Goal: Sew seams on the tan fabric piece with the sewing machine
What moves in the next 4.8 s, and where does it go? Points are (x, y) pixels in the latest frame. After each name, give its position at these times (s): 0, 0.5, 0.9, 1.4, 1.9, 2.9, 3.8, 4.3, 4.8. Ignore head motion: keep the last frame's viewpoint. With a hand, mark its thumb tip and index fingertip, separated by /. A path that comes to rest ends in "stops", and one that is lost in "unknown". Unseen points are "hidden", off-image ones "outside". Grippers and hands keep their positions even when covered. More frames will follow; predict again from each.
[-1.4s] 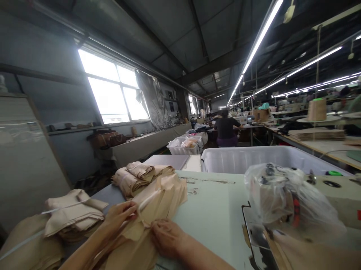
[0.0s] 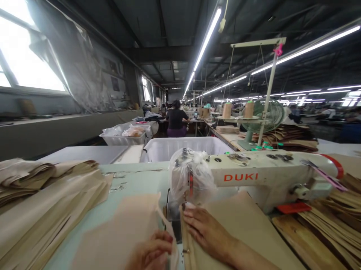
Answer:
large tan fabric panel: (85, 267) (153, 248) (151, 260) (148, 261) outside (148, 251) (149, 225) (148, 268) outside
tan fabric piece with zipper: (237, 229) (245, 241) (246, 249) (245, 252) (245, 258) (242, 246) (232, 221) (249, 261) outside
right hand: (190, 230)/(182, 218) (194, 254)/(181, 241) (199, 265)/(183, 248) (195, 250)/(183, 231) (194, 247)/(182, 233) (198, 230)/(186, 223) (198, 222)/(185, 212) outside outside

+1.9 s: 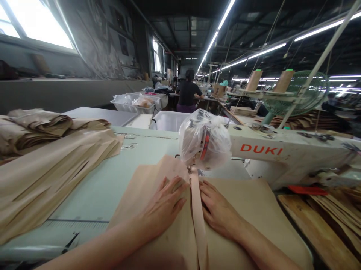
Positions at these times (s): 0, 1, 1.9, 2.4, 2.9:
large tan fabric panel: (153, 214) (154, 197) (156, 179) (153, 209) (147, 238)
tan fabric piece with zipper: (245, 219) (243, 209) (237, 189) (248, 222) (257, 235)
left hand: (183, 199)/(190, 186) (184, 200)/(192, 187) (182, 191)/(191, 177) (176, 242)/(186, 214) outside
right hand: (196, 203)/(185, 190) (201, 191)/(190, 183) (201, 184)/(190, 174) (208, 246)/(206, 253) outside

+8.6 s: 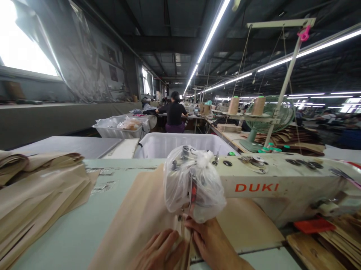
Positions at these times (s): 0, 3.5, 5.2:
large tan fabric panel: (141, 221) outside (210, 236)
tan fabric piece with zipper: (240, 225) (233, 233) (241, 218)
left hand: (179, 260)/(187, 245) (181, 257)/(189, 267) (178, 233)/(178, 232)

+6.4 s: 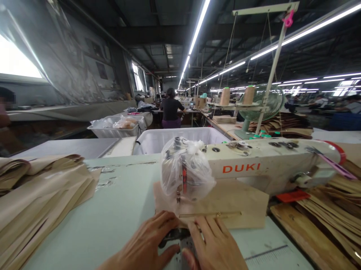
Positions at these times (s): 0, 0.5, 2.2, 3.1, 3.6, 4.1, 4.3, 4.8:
large tan fabric panel: (203, 223) (190, 208) (194, 203) (191, 203) (160, 190) (158, 188) stops
tan fabric piece with zipper: (231, 202) (227, 192) (225, 190) (223, 191) (227, 188) (228, 190) stops
left hand: (174, 247)/(183, 225) (177, 237)/(181, 209) (172, 228)/(180, 207) (170, 233)/(185, 214) (168, 229)/(184, 210) (169, 226)/(185, 207) (168, 226)/(184, 206) (176, 231)/(184, 202)
right hand: (191, 248)/(192, 231) (199, 231)/(197, 209) unknown

